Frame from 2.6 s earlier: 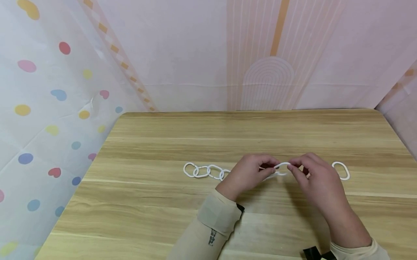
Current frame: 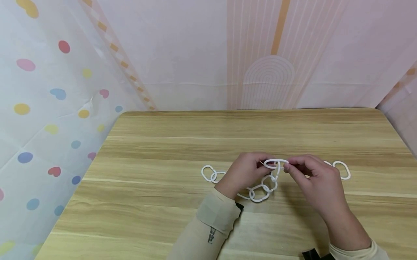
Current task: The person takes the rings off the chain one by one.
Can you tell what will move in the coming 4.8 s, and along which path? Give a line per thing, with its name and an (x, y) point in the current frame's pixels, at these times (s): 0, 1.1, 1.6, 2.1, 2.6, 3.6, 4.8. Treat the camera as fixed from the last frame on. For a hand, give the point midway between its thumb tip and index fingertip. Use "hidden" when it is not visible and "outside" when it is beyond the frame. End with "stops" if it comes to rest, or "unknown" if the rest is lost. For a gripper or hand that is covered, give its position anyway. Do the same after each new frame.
white oval plastic ring: (276, 164) (275, 162) (269, 163) (268, 164) (268, 166) (294, 172) (299, 171)
left hand: (265, 166) (259, 161) (258, 162) (257, 161) (258, 161) stops
right hand: (276, 163) (273, 165) (267, 169) (266, 170) (266, 169) (279, 161) (282, 161)

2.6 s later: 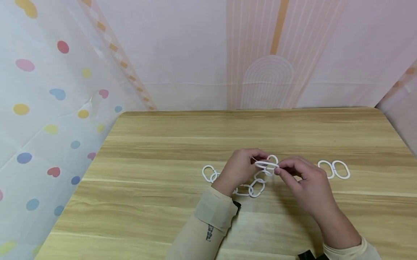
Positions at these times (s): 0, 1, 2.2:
white oval plastic ring: (267, 165) (293, 171) (298, 171)
right hand: (266, 169) (279, 160) (282, 161)

